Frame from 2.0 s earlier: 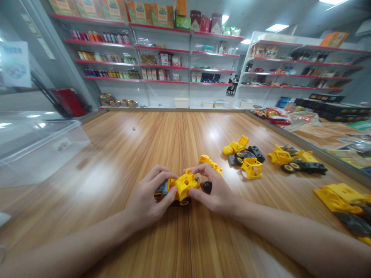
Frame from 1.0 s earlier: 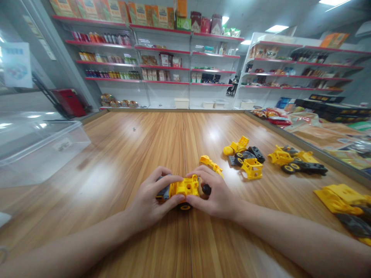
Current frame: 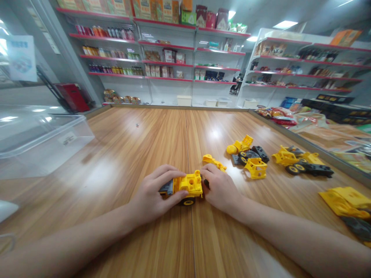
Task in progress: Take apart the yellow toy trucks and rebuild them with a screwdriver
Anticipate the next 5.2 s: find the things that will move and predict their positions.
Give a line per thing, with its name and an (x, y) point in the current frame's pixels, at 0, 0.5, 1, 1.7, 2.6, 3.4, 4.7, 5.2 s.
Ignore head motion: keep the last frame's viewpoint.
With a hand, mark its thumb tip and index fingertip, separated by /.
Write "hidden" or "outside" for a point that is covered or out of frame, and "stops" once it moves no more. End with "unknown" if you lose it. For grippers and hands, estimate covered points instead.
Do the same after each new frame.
yellow toy truck with grey cab roof: (181, 188) (181, 189) (183, 193) (183, 193) (184, 192) (182, 193) (196, 231) (197, 229)
yellow toy excavator platform: (191, 183) (191, 183) (193, 189) (192, 189) (194, 188) (189, 189) (205, 225) (208, 222)
black stubby screwdriver: (207, 184) (220, 177) (216, 188) (210, 184) (217, 181) (209, 189) (222, 218) (224, 200)
small grey screw: hidden (202, 167) (195, 185) (195, 186) (197, 172) hidden hidden (213, 197)
left hand: (183, 192)/(186, 178) (184, 192)/(187, 178) (186, 197)/(190, 181) (185, 199)/(190, 183) (186, 196)/(189, 181) (185, 197)/(189, 182) (201, 238)/(205, 214) (196, 233)/(203, 212)
right hand: (204, 182)/(197, 177) (207, 171)/(204, 168) (203, 185)/(199, 181) (200, 189)/(197, 185) (201, 179)/(201, 177) (198, 189)/(193, 190) (217, 222)/(222, 221) (214, 201)/(217, 202)

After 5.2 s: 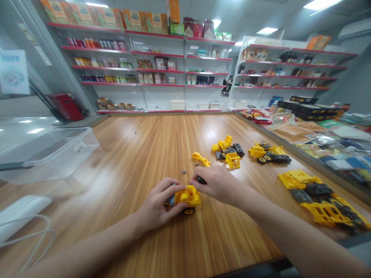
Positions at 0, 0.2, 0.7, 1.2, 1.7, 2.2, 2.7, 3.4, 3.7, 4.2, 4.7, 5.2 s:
black stubby screwdriver: (201, 180) (206, 177) (206, 184) (202, 191) (204, 194) (203, 196) (207, 171) (195, 182) (195, 182) (195, 180) (198, 178) (196, 181)
small grey screw: (194, 178) (194, 174) (189, 177) (186, 187) (188, 190) (190, 193) (192, 197) (191, 194) (191, 194) (191, 193) (191, 193) hidden
right hand: (194, 181)/(197, 181) (196, 177)/(198, 179) (195, 183)/(189, 183) (190, 190)/(189, 192) (193, 195)/(186, 194) (195, 196)/(185, 193) (202, 174)/(200, 163) (191, 188)/(187, 170) (191, 189)/(186, 172) (193, 188)/(185, 169) (196, 184)/(189, 168) (194, 187)/(187, 172)

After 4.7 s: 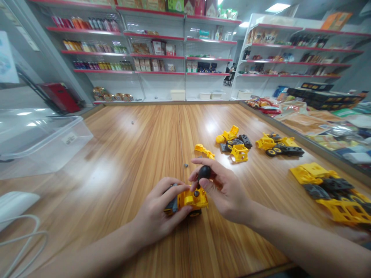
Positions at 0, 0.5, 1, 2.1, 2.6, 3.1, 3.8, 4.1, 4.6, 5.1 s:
black stubby screwdriver: (203, 175) (201, 178) (202, 176) (203, 176) (196, 182) (198, 179) (197, 182) stops
right hand: (201, 182)/(193, 163) (199, 186)/(190, 168) (198, 183)/(191, 169) (200, 185)/(192, 165) (200, 185)/(190, 173) (201, 180)/(196, 172) (199, 185)/(192, 179) (201, 183)/(192, 176) (202, 184)/(192, 176) (203, 183)/(197, 176)

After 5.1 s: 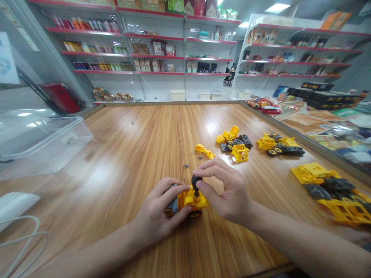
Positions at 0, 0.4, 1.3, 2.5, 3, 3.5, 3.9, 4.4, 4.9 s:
right hand: (203, 183)/(197, 176) (202, 184)/(199, 177) (203, 185)/(195, 178) (202, 182)/(193, 174) (200, 187)/(192, 176) (203, 186)/(190, 177) (204, 188)/(190, 179) (199, 188)/(190, 178) (202, 187)/(186, 174)

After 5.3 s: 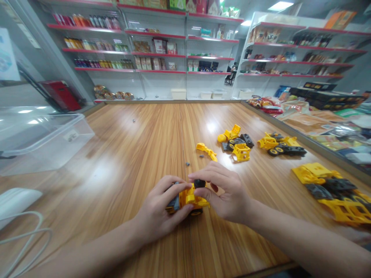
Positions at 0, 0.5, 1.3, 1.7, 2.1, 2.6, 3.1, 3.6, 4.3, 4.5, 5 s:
yellow toy excavator platform: (197, 197) (197, 197) (198, 193) (194, 194) (195, 192) stops
black stubby screwdriver: (199, 184) (199, 184) (226, 156) (226, 158) (227, 158) (219, 163) (216, 166) (216, 170) stops
yellow toy excavator arm with bucket: (207, 150) (207, 150) (207, 150) (212, 153) (214, 154) (205, 148) (199, 157) (195, 165) (194, 161) (194, 164) (192, 164)
left hand: (186, 204)/(191, 188) (187, 205)/(192, 187) (186, 204)/(192, 187) (178, 198)/(190, 187) (179, 199)/(190, 188) (181, 202)/(193, 187) stops
right hand: (198, 190)/(191, 179) (198, 189)/(191, 182) (219, 153)/(219, 154) (219, 159)/(219, 159) (220, 161)/(223, 164) (210, 163)/(208, 162) (202, 173)/(204, 169) (203, 176)/(205, 172) stops

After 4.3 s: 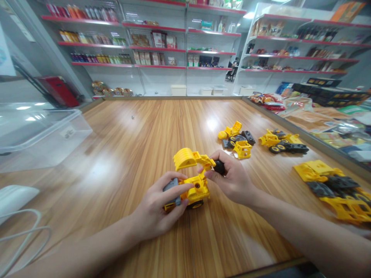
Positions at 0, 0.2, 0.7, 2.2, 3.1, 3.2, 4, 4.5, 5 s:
yellow toy truck with grey cab roof: (185, 193) (186, 193) (185, 194) (186, 195) (186, 195) (186, 195) (186, 196) (187, 197) (185, 203)
black stubby screwdriver: (219, 167) (219, 168) (219, 169) (220, 173) (220, 174) (219, 174) (221, 173) (219, 178) (217, 170)
yellow toy excavator arm with bucket: (196, 158) (195, 161) (195, 161) (193, 168) (193, 166) (193, 167) (196, 160) (190, 175) (197, 166)
left hand: (182, 201)/(194, 187) (182, 201)/(196, 187) (182, 200)/(194, 188) (183, 203)/(194, 188) (183, 203)/(194, 190) (183, 203)/(194, 189) (183, 205)/(195, 192) (184, 205)/(195, 192) (174, 183)/(184, 183)
right hand: (203, 173)/(207, 169) (204, 173)/(207, 170) (203, 174)/(207, 171) (206, 176)/(208, 173) (206, 176)/(208, 173) (205, 177)/(208, 174) (206, 176)/(208, 170) (205, 180)/(207, 177) (204, 173)/(204, 172)

